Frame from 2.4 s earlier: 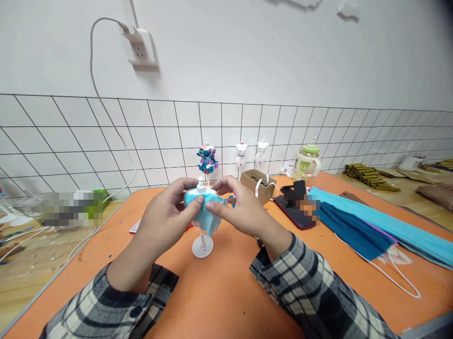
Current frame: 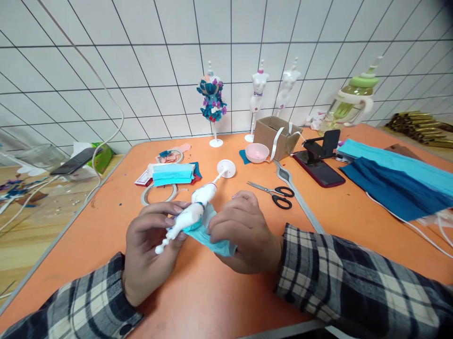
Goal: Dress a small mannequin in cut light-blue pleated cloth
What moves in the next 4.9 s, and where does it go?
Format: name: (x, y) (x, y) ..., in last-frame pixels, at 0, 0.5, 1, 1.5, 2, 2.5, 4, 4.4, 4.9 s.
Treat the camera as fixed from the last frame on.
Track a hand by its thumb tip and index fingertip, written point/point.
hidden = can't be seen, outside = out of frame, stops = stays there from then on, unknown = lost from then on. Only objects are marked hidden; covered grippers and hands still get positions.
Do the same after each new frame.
small white mannequin on a stand: (202, 198) (208, 197) (211, 197) (232, 223) (233, 218) (234, 214) (195, 204) (197, 193) (200, 193)
cut light-blue pleated cloth: (210, 235) (211, 246) (214, 242) (210, 208) (212, 214) (211, 204) (211, 219) (206, 242) (208, 254)
left hand: (186, 228)/(175, 228) (185, 227)/(176, 221) (192, 224)/(184, 218) (188, 213)/(194, 199) (200, 225)/(204, 208) (199, 203)/(198, 200) (187, 226)/(180, 204) (183, 216)/(177, 202) (181, 218)/(179, 203)
right hand: (214, 238)/(214, 240) (209, 239)/(199, 237) (207, 241)/(197, 239) (208, 189)/(191, 159) (210, 206)/(200, 187) (216, 194)/(222, 166) (201, 224)/(199, 225) (207, 243)/(183, 242) (205, 255)/(187, 254)

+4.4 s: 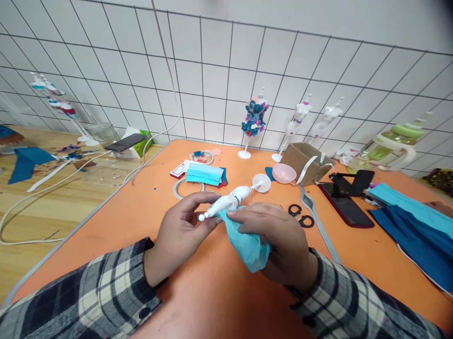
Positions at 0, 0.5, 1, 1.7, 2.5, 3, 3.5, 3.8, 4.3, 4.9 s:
small white mannequin on a stand: (239, 196) (240, 197) (245, 203) (251, 211) (246, 205) (254, 216) (251, 213) (249, 212) (248, 210) (250, 215)
cut light-blue pleated cloth: (246, 242) (246, 253) (243, 260) (237, 223) (235, 259) (229, 205) (228, 202) (226, 200) (224, 194) (233, 214)
right hand: (247, 243)/(235, 235) (244, 254)/(237, 246) (248, 256)/(238, 255) (235, 222)/(235, 185) (234, 236)/(230, 239) (227, 208)/(227, 205) (231, 202)/(230, 185) (228, 209)/(229, 183) (230, 209)/(234, 180) (241, 212)/(239, 197)

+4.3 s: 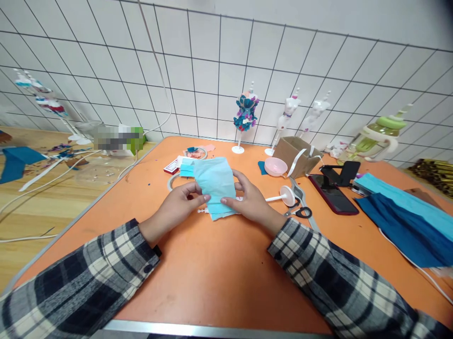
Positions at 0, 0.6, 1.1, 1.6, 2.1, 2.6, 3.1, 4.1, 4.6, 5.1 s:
small white mannequin on a stand: (239, 202) (241, 206) (232, 201) (235, 200) (233, 197) (240, 178) (246, 175) stops
cut light-blue pleated cloth: (215, 186) (224, 205) (229, 231) (229, 242) (231, 250) (237, 244) (223, 250) (227, 234) (230, 236) (229, 214)
left hand: (215, 198)/(208, 198) (219, 224)/(225, 212) (211, 216)/(220, 202) (213, 219)/(221, 203) (211, 211)/(219, 197) (217, 180)/(223, 171) (226, 224)/(233, 221) (209, 267)/(234, 215) (217, 253)/(232, 208) (216, 225)/(219, 196)
right hand: (221, 201)/(225, 173) (231, 203)/(230, 189) (222, 223)/(220, 217) (226, 236)/(219, 226) (230, 240)/(223, 237) (245, 224)/(234, 222) (239, 217)/(231, 207) (244, 213)/(242, 199) (244, 213)/(240, 195) (223, 257)/(223, 239)

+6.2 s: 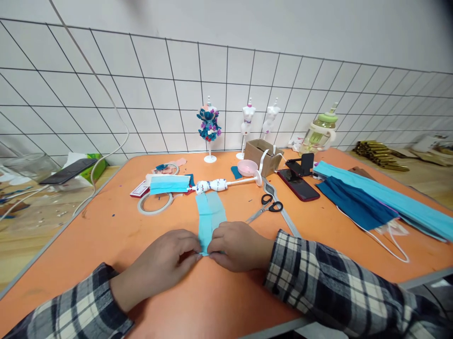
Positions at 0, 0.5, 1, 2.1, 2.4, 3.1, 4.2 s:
left hand: (199, 254)/(202, 258) (199, 249)/(201, 256) (201, 247)/(200, 253) (199, 247)/(202, 251) (200, 255)/(207, 247) (199, 239)/(206, 241) (195, 247)/(206, 241)
right hand: (211, 254)/(214, 254) (209, 255)/(212, 251) (212, 247)/(211, 248) (208, 257)/(205, 237) (209, 256)/(209, 248) (205, 248)/(203, 230) (215, 250)/(210, 246)

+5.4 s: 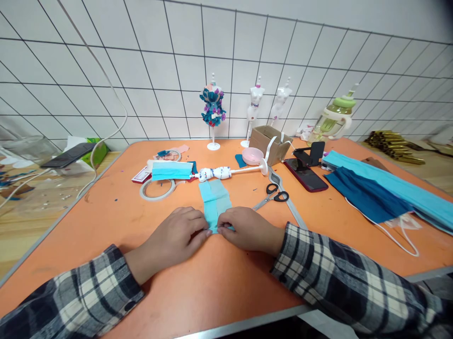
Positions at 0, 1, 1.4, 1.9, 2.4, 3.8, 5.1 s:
cut light-blue pleated cloth: (215, 203) (220, 204) (218, 203) (228, 237) (232, 249) (229, 245) (226, 244)
left hand: (210, 230)/(209, 234) (210, 232)/(213, 233) (208, 228)/(213, 230) (189, 212)/(213, 246) (213, 201)/(211, 200) (212, 213)/(212, 216) (216, 208)/(213, 196)
right hand: (220, 229)/(221, 232) (230, 225)/(230, 211) (225, 226)/(223, 216) (239, 201)/(236, 204) (222, 202)/(218, 203) (230, 206)/(232, 206) (223, 200)/(220, 201)

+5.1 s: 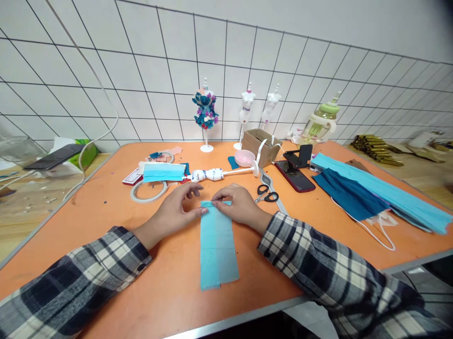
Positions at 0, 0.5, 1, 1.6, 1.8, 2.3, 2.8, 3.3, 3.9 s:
cut light-blue pleated cloth: (217, 245) (197, 204) (204, 196) (207, 197) (211, 197) (213, 195) (214, 196) (209, 209) (217, 239)
left hand: (208, 209)/(204, 197) (179, 184)/(178, 164) (212, 236)/(208, 221) (201, 219)/(201, 222) (201, 216)/(201, 219) (209, 222)/(210, 217) (203, 218)/(207, 224) (199, 203)/(209, 206) (208, 199)/(208, 193)
right hand: (215, 201)/(212, 202) (208, 222)/(206, 226) (215, 219)/(214, 218) (221, 215)/(220, 215) (221, 215)/(219, 214) (222, 215)/(221, 215) (231, 210)/(228, 207) (217, 217)/(219, 216) (216, 204)/(216, 204)

